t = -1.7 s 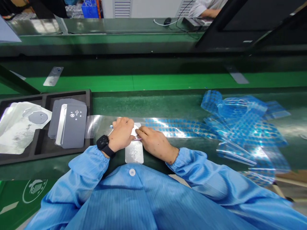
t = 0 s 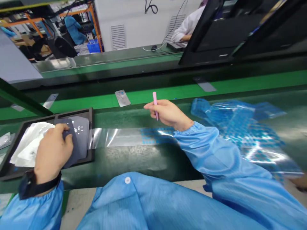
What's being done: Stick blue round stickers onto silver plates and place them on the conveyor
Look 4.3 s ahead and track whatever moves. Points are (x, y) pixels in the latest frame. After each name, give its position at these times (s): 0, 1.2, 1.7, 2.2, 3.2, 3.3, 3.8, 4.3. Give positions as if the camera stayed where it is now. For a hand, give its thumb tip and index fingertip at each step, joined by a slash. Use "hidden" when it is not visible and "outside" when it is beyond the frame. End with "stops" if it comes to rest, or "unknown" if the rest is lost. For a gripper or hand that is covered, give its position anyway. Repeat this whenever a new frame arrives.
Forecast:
pink tweezers: (155, 105) (151, 119) (144, 129) (141, 131) (141, 131) (141, 131) (141, 131) (135, 151)
silver plate: (69, 139) (129, 155) (130, 156) (132, 155) stops
left hand: (72, 133)/(73, 129) (135, 147)/(133, 138) (136, 151)/(132, 139) (136, 154)/(131, 142) (135, 153)/(131, 144) (135, 153)/(131, 144) (136, 152)/(134, 148) (136, 152)/(132, 144)
right hand: (145, 108)/(146, 110) (142, 122)/(145, 125) (135, 130)/(140, 133) (134, 134)/(136, 137) (134, 135)/(136, 137) (134, 135)/(136, 137) (134, 135)/(136, 137) (139, 148)/(137, 148)

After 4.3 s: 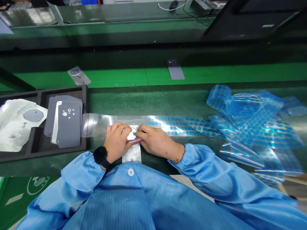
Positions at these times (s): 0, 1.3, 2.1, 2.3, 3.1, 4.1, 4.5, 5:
pink tweezers: (135, 140) (135, 124) (145, 65) (160, 47) (155, 111) (154, 110) (143, 111) (141, 111)
silver plate: (132, 146) (120, 153) (83, 67) stops
silver plate: (175, 69) (175, 69) (145, 58) (151, 55) (128, 140) stops
blue round sticker: hidden hidden hidden hidden hidden (144, 126) (134, 127) (134, 127)
left hand: (136, 140)/(132, 132) (136, 139)/(129, 125) (123, 127)/(122, 120) (119, 123)/(116, 117) (122, 129)/(119, 115) (129, 135)/(131, 124) (129, 136)/(131, 126) (129, 136)/(131, 126)
right hand: (140, 137)/(137, 137) (138, 133)/(135, 127) (145, 72)/(149, 71) (157, 62)/(154, 65) (147, 113)/(148, 118) (142, 114)/(146, 119) (134, 116)/(136, 121) (134, 117)/(136, 121)

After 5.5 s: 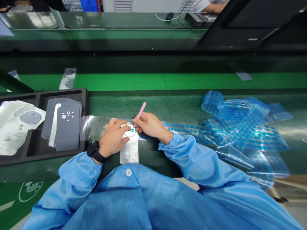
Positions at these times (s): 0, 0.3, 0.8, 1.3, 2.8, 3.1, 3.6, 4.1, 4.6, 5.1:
pink tweezers: (140, 114) (140, 114) (137, 137) (133, 139) (154, 82) (159, 110) (152, 118) (149, 119) (152, 118) (141, 118)
silver plate: (129, 143) (129, 143) (129, 143) (130, 143) (117, 77) stops
silver plate: (67, 127) (67, 127) (67, 127) (67, 127) hidden (69, 124) (126, 136) (122, 145) (127, 146) (130, 146)
blue round sticker: hidden hidden hidden hidden hidden hidden hidden hidden (143, 134) (133, 134)
right hand: (132, 121)/(134, 124) (132, 121)/(133, 124) (138, 136)/(134, 135) (136, 136)/(132, 133) (146, 93)/(146, 92) (153, 110)/(151, 117) (143, 123)/(144, 125) (142, 123)/(143, 127) (141, 121)/(146, 126) (133, 122)/(135, 127)

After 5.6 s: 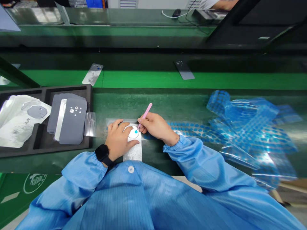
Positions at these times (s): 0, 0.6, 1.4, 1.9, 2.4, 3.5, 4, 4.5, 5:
pink tweezers: (144, 116) (144, 115) (143, 116) (143, 128) (135, 142) (142, 68) (148, 100) (157, 121) (155, 123)
silver plate: (133, 143) (134, 143) (134, 143) (135, 143) (135, 142) (105, 70) stops
silver plate: (184, 70) (184, 70) (184, 70) (184, 70) (184, 70) (142, 63) (126, 109) (131, 145) (132, 146)
left hand: (137, 142)/(133, 129) (136, 141)/(132, 129) (136, 142)/(134, 133) (136, 141)/(134, 133) (139, 141)/(132, 132) (125, 128)/(123, 121) (121, 119)/(111, 110) (127, 133)/(126, 115) (130, 138)/(132, 126)
right hand: (137, 120)/(139, 124) (137, 120)/(139, 124) (137, 121)/(138, 124) (144, 129)/(141, 131) (140, 139)/(136, 137) (136, 73)/(143, 68) (141, 108)/(135, 110) (148, 122)/(149, 126) (146, 127)/(148, 130)

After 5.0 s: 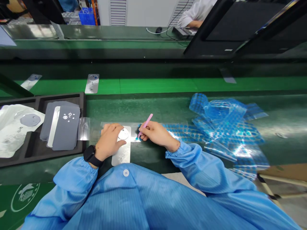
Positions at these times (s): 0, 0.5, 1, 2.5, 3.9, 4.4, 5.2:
pink tweezers: (145, 125) (140, 119) (135, 120) (142, 116) (130, 124) (124, 72) (149, 118)
silver plate: (122, 146) (121, 145) (120, 144) (122, 143) (120, 151) (94, 77) (94, 77)
silver plate: (65, 128) (65, 128) (65, 128) (65, 128) (65, 128) (69, 126) (119, 136)
blue round sticker: (137, 139) (131, 134) (126, 134) (127, 134) hidden hidden hidden
left hand: (123, 141)/(124, 130) (124, 142)/(124, 131) (124, 143)/(123, 134) (124, 143)/(126, 137) (128, 141)/(124, 127) (70, 129)/(58, 124) (112, 145)/(123, 131)
right hand: (138, 130)/(139, 132) (130, 123)/(134, 127) (127, 123)/(129, 128) (134, 122)/(133, 126) (127, 130)/(124, 123) (118, 83)/(119, 77) (138, 119)/(142, 125)

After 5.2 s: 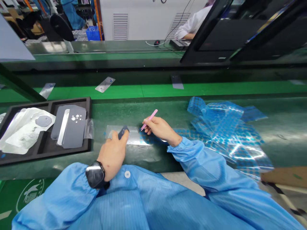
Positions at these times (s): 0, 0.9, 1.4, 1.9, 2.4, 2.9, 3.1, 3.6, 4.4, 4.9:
pink tweezers: (149, 119) (152, 118) (150, 118) (151, 117) (145, 127) (143, 123) (141, 124) (141, 124) (141, 124) (145, 122)
silver plate: (122, 136) (133, 142) (138, 144) (127, 142) (126, 146) (128, 146) stops
blue round sticker: hidden hidden hidden (142, 130) (136, 140) (133, 137) stops
left hand: (115, 144)/(125, 131) (135, 149)/(139, 137) (142, 156)/(148, 146) (131, 143)/(130, 135) (132, 142)/(125, 137) (131, 146)/(127, 136) (132, 146)/(128, 136) (133, 146)/(128, 138) (132, 146)/(129, 139) (132, 146)/(131, 141)
right hand: (140, 121)/(143, 126) (144, 120)/(145, 121) (142, 121)/(144, 123) (143, 120)/(146, 123) (137, 127)/(140, 130) (135, 126)/(137, 129) (133, 127)/(135, 131) (132, 127)/(135, 131) (133, 127)/(135, 132) (137, 125)/(137, 129)

